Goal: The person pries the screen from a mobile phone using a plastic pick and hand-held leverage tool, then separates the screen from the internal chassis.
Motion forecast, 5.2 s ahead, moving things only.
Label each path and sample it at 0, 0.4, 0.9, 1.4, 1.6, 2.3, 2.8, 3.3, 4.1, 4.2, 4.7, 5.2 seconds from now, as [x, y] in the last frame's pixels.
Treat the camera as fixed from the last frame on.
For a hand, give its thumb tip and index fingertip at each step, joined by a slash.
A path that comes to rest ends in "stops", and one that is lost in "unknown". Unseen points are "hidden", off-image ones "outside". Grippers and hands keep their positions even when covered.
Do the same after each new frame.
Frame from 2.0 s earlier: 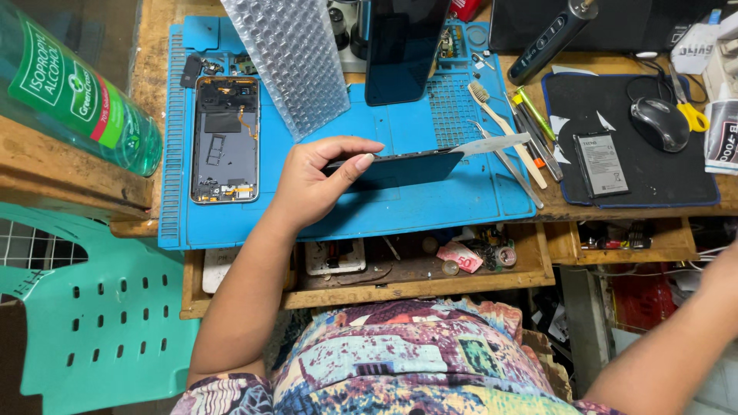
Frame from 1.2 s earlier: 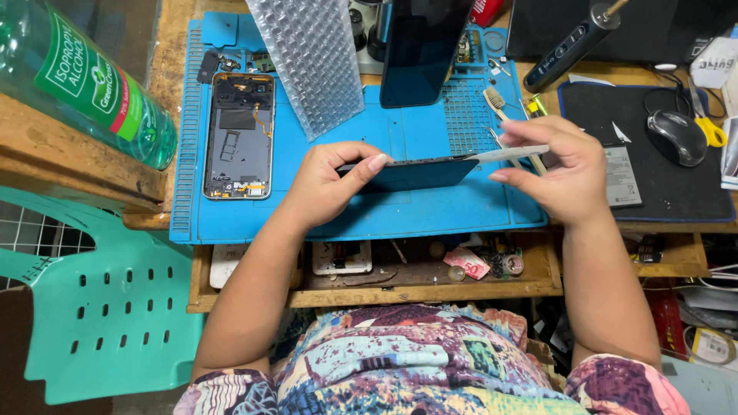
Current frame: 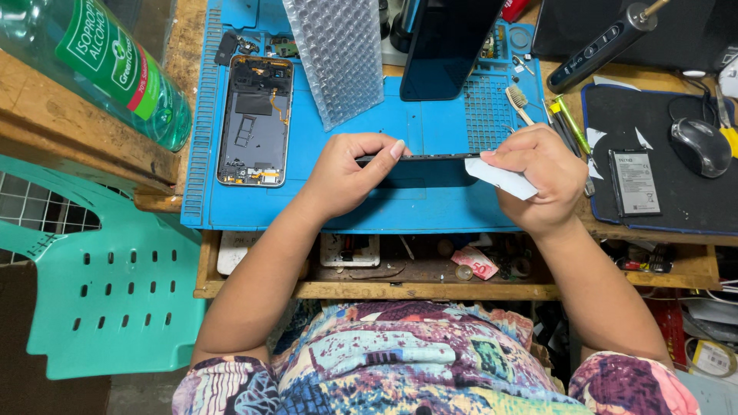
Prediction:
black phone chassis with screen: [420, 168] [416, 164] [406, 166] [401, 166] [401, 167] [414, 162] [413, 163] [408, 165] [409, 164] [409, 164] [403, 169] [391, 168]
white plastic pry card: [500, 179] [482, 180] [451, 179] [440, 179] [440, 179] [460, 167] [459, 173] [451, 172] [455, 171] [453, 168] [428, 171] [419, 169]
left hand: [399, 150]/[403, 156] [397, 149]/[404, 158] [390, 139]/[404, 155] [381, 130]/[406, 155] [381, 130]/[407, 154] [392, 139]/[409, 152] [392, 138]/[411, 154] [395, 139]/[410, 152] [392, 136]/[411, 151] [390, 135]/[408, 150] [391, 138]/[410, 153] [379, 128]/[408, 150]
right hand: [482, 161]/[487, 159] [465, 168]/[470, 160] [429, 172]/[440, 161] [420, 172]/[433, 161] [420, 172]/[433, 160] [446, 158]/[445, 153] [443, 160]/[451, 155] [435, 159]/[444, 155] [441, 157]/[448, 157] [440, 157]/[448, 156] [421, 162]/[425, 156] [409, 161]/[414, 155]

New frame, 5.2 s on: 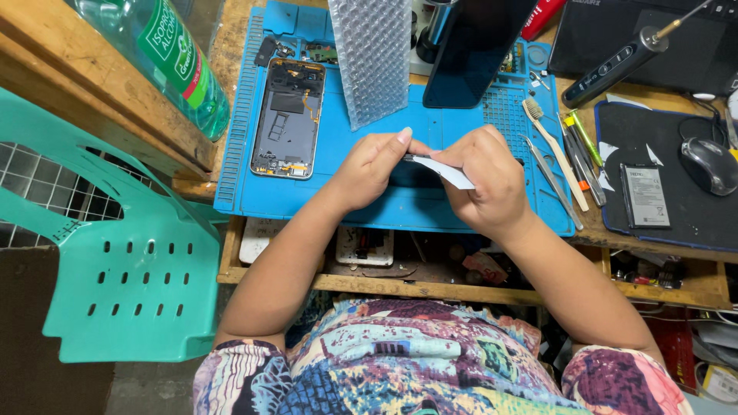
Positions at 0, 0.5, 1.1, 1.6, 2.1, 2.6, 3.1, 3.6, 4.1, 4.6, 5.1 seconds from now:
black phone chassis with screen: [414, 172] [420, 172] [450, 168] [457, 174] [460, 176] [462, 176] [480, 169] [499, 147] [453, 215] [451, 234] [447, 233]
white plastic pry card: [443, 172] [444, 172] [511, 176] [547, 182] [552, 191] [542, 189] [567, 202] [637, 205] [581, 185] [549, 197] [535, 214]
left hand: [407, 133]/[431, 156] [410, 131]/[431, 156] [410, 135]/[431, 159] [414, 140]/[433, 161] [418, 140]/[439, 161] [431, 155]/[444, 149] [499, 198]/[513, 130] [490, 188]/[528, 104] [416, 253]/[473, 207] [406, 265]/[473, 257] [401, 264]/[470, 251]
right hand: [434, 164]/[439, 159] [437, 165]/[439, 157] [498, 176]/[497, 162] [524, 180]/[536, 170] [524, 193]/[529, 176] [519, 191]/[522, 179] [555, 191]/[560, 170] [607, 185]/[630, 161] [554, 178]/[561, 170] [524, 203]/[529, 192] [528, 221]/[518, 207]

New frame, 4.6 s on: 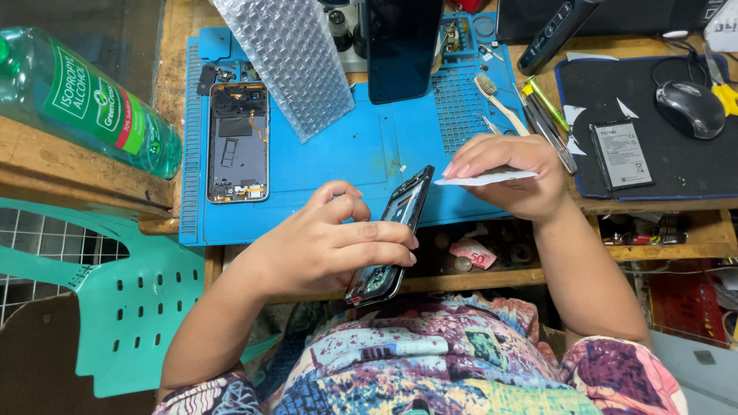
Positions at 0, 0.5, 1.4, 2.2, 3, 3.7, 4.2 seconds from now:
black phone chassis with screen: [391, 234] [387, 234] [386, 231] [375, 211] [377, 200] [362, 168] [365, 136]
white plastic pry card: [487, 178] [470, 200] [461, 228] [459, 167] [459, 126] [475, 154] [459, 171]
left hand: [356, 271]/[409, 256] [351, 271]/[405, 251] [347, 279]/[402, 243] [354, 247]/[389, 198] [360, 240]/[386, 180] [371, 207]/[361, 124] [387, 178]/[363, 86]
right hand: [462, 188]/[465, 177] [463, 208]/[455, 194] [455, 233]/[447, 215] [436, 176]/[439, 163] [434, 138]/[433, 133] [470, 183]/[455, 131] [448, 187]/[437, 148]

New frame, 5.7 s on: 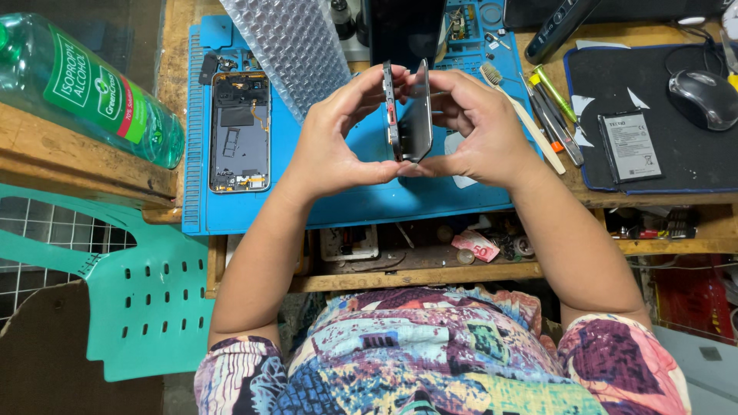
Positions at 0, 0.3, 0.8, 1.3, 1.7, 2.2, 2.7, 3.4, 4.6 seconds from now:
left hand: [400, 167]/[391, 65] [396, 166]/[388, 67] [396, 166]/[390, 69] [398, 167]/[390, 71] [389, 162]/[378, 69] [384, 166]/[377, 77] [387, 168]/[378, 77] [404, 176]/[397, 81] [399, 175]/[398, 101]
right hand: [408, 174]/[410, 75] [410, 173]/[412, 77] [413, 173]/[417, 78] [413, 174]/[418, 79] [425, 169]/[432, 77] [428, 174]/[437, 82] [422, 176]/[434, 83] [405, 179]/[409, 76] [412, 184]/[409, 94]

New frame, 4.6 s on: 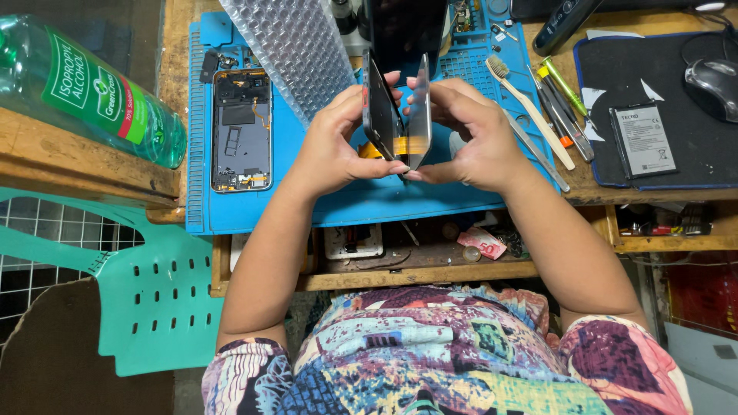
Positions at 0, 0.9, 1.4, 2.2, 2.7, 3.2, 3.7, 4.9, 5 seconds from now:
black phone chassis with screen: [399, 115] [409, 94] [416, 96] [417, 101] [418, 101] [408, 109] [407, 109] [414, 97] [415, 99]
left hand: [400, 172]/[399, 95] [410, 147]/[386, 66] [427, 144]/[380, 77] [416, 153]/[382, 74] [422, 175]/[397, 78] [410, 170]/[409, 90] [404, 171]/[400, 101] [415, 150]/[382, 76] [415, 153]/[384, 79]
right hand: [414, 181]/[410, 88] [426, 165]/[422, 84] [431, 159]/[414, 110] [428, 164]/[415, 113] [422, 174]/[419, 83] [419, 177]/[412, 81] [415, 187]/[423, 85] [426, 167]/[425, 73] [426, 171]/[427, 77]

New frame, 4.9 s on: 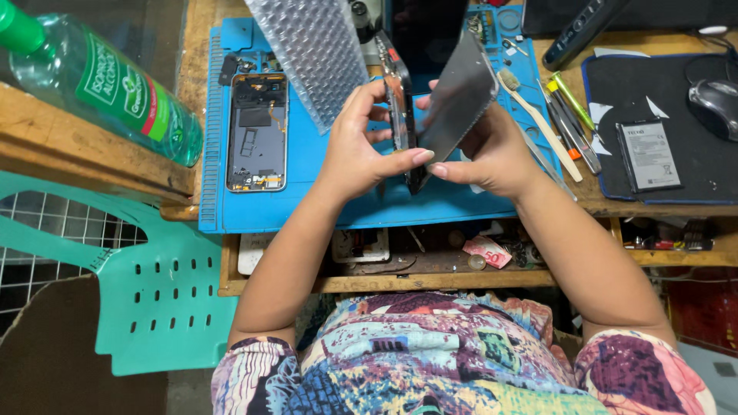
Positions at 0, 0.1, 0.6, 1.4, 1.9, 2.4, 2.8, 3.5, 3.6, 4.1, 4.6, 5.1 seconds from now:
black phone chassis with screen: [428, 106] [429, 108] [419, 112] [413, 102] [393, 105] [385, 110] [389, 112] [379, 107] [376, 108] [397, 103] [400, 117] [379, 117]
left hand: [426, 156]/[397, 86] [427, 159]/[399, 88] [428, 171]/[404, 94] [428, 150]/[382, 78] [415, 134]/[375, 83] [405, 157]/[392, 80] [411, 158]/[402, 78] [394, 152]/[390, 80] [399, 133]/[376, 73] [398, 126]/[360, 65] [384, 117]/[347, 62] [414, 150]/[339, 68]
right hand: [437, 173]/[439, 84] [437, 176]/[441, 88] [432, 173]/[472, 90] [422, 158]/[416, 138] [445, 164]/[442, 127] [421, 191]/[420, 102] [418, 190]/[410, 112] [417, 188]/[408, 114] [418, 175]/[408, 116] [456, 134]/[447, 114] [447, 153]/[444, 121] [419, 176]/[422, 129]

